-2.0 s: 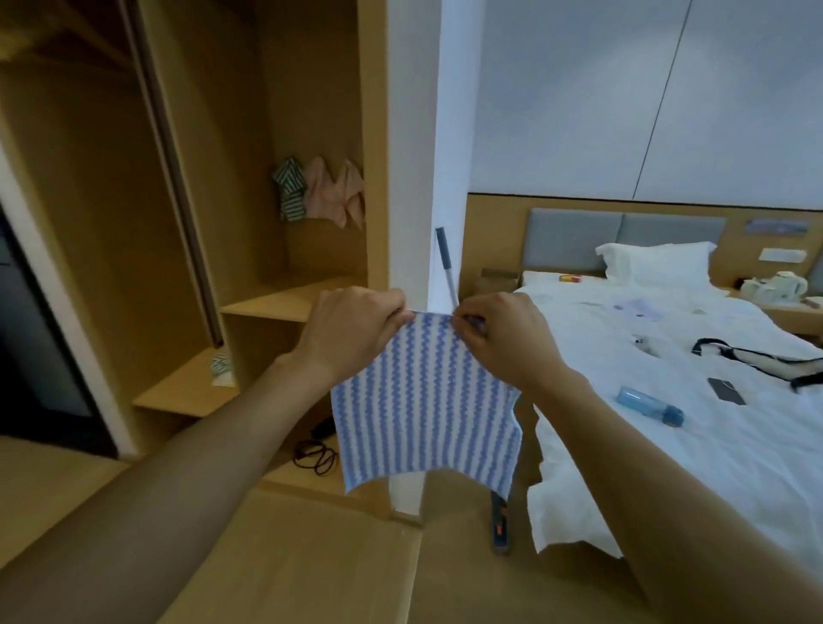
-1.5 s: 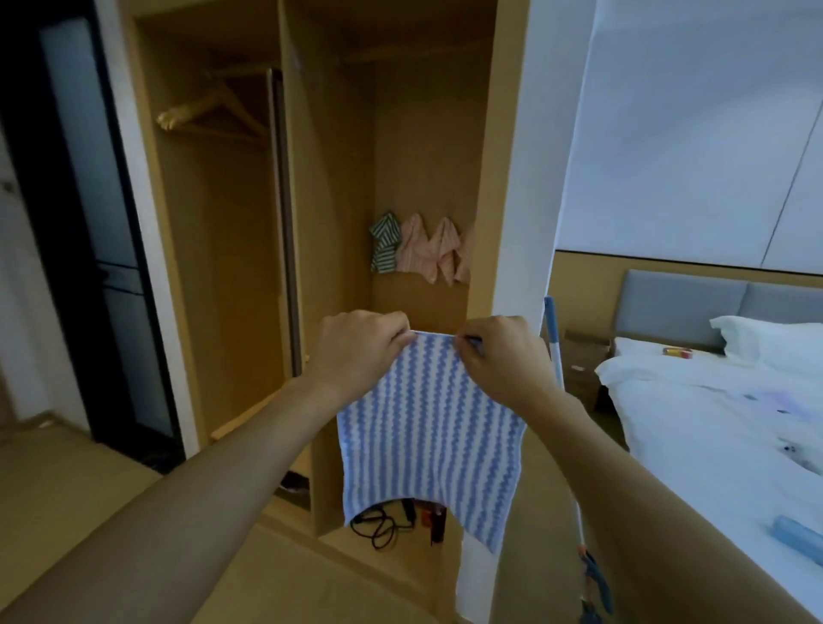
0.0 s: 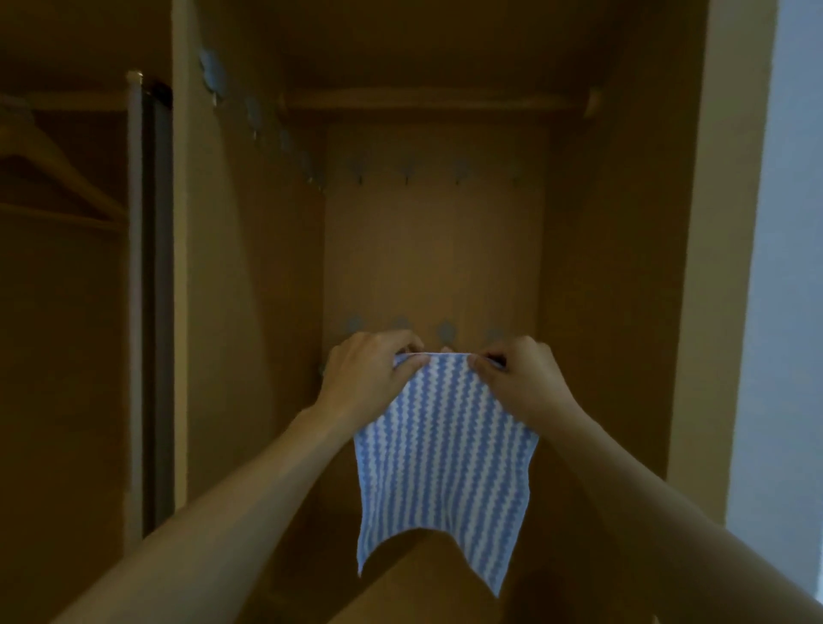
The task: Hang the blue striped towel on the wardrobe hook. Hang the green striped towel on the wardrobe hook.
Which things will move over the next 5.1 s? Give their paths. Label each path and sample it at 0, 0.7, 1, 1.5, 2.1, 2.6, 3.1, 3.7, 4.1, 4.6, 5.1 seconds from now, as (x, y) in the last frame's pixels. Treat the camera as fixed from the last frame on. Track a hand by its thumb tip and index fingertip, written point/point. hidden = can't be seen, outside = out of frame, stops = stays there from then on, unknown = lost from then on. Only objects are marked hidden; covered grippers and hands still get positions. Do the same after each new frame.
blue striped towel: (444, 457) (481, 314) (491, 288) (512, 242) (512, 236) (508, 233) (513, 231) (513, 231) (513, 231) (513, 231) hidden
left hand: (427, 352)/(425, 354) (467, 241)/(467, 251) (479, 223)/(480, 232) (499, 181)/(491, 190) (493, 186)/(491, 191) (488, 218)/(485, 224) (475, 263)/(473, 242) (460, 350)/(452, 324) (444, 461)/(439, 411) outside unknown
right hand: (473, 351)/(501, 381) (501, 246)/(516, 260) (510, 229)/(510, 244) (531, 186)/(535, 186) (533, 188)/(536, 189) (533, 226)/(533, 230) (507, 258)/(514, 246) (495, 352)/(505, 321) (490, 479)/(497, 438) outside unknown

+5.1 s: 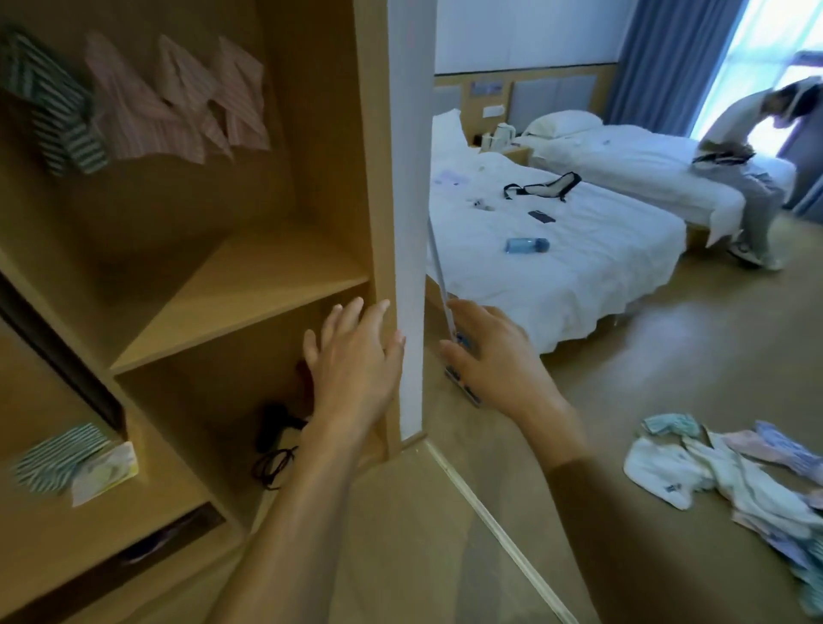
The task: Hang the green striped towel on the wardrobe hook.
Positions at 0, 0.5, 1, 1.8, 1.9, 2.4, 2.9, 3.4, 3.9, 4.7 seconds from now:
left hand: (398, 326)/(382, 292) (635, 396)/(617, 358) outside outside outside outside outside outside outside outside
right hand: (438, 336)/(448, 295) (698, 440)/(706, 398) outside outside outside outside outside outside outside outside

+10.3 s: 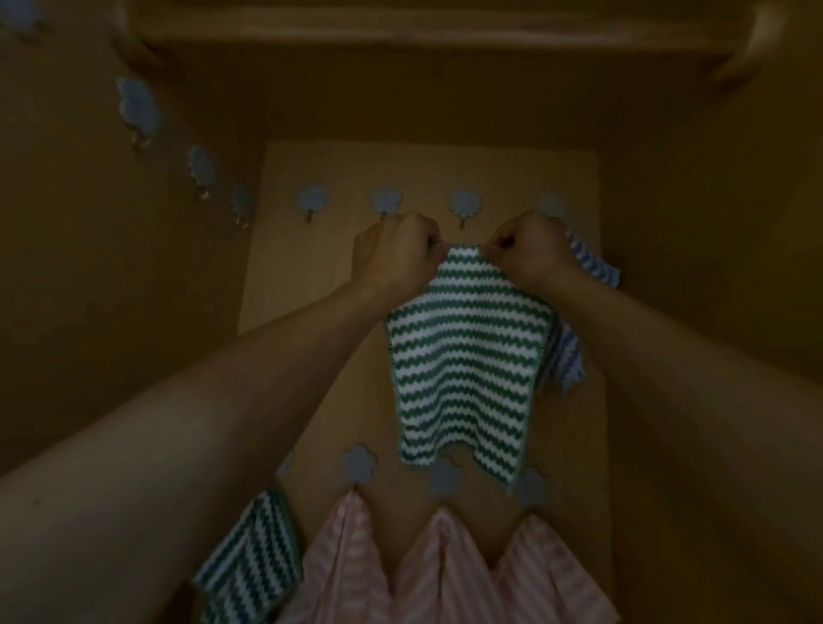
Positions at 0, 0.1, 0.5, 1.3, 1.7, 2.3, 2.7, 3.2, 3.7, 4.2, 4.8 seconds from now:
green striped towel: (465, 354) (464, 339) (462, 287) (467, 304) (463, 290) (463, 290) (463, 290) (463, 290) hidden hidden hidden
left hand: (441, 234)/(430, 254) (442, 225)/(430, 243) (450, 192)/(431, 203) (444, 255)/(449, 259) (444, 298)/(442, 301) (420, 562)/(416, 464) unknown
right hand: (478, 245)/(485, 255) (477, 236)/(485, 247) (485, 199)/(492, 212) (503, 246)/(495, 266) (495, 303)/(492, 295) outside/(570, 491) unknown

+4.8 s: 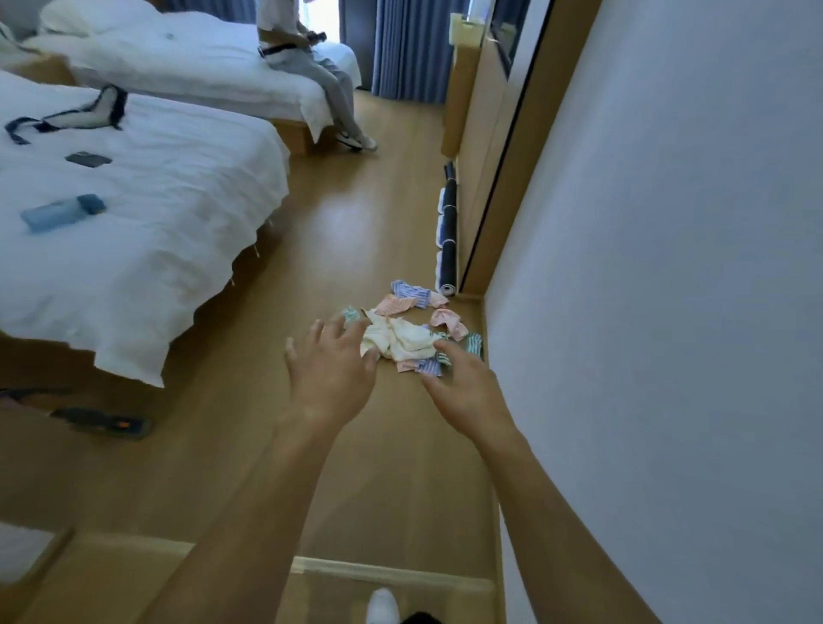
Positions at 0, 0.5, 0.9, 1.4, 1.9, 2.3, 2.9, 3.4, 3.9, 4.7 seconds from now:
green striped towel: (472, 345) (472, 345) (472, 345) (472, 345) (472, 345) (472, 345) (472, 349) (475, 338) (466, 290) (444, 162)
left hand: (373, 343)/(365, 316) (446, 293)/(444, 275) (451, 233)/(454, 223) (469, 225)/(470, 219) (474, 265)/(474, 260) (462, 322)/(464, 319) (460, 351)/(462, 348) (474, 317)/(474, 320) (462, 265)/(465, 267) (431, 130)/(434, 121)
right hand: (423, 367)/(432, 338) (487, 316)/(499, 301) (491, 262)/(505, 256) (499, 251)/(506, 251) (496, 278)/(499, 281) (480, 338)/(480, 340) (477, 366)/(475, 364) (477, 324)/(479, 320) (480, 282)/(475, 281) (441, 124)/(445, 132)

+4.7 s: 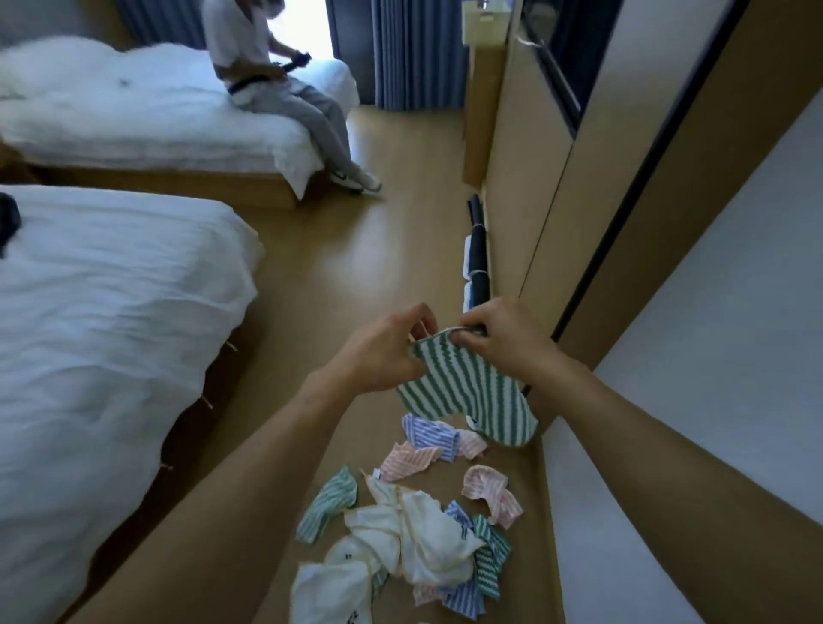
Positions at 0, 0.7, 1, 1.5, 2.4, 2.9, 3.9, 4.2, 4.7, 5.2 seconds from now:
green striped towel: (465, 386) (239, 427) outside hidden hidden hidden hidden hidden hidden hidden
left hand: (426, 361)/(434, 333) (144, 374)/(139, 379) outside unknown
right hand: (450, 335)/(461, 348) (176, 361)/(194, 374) outside unknown

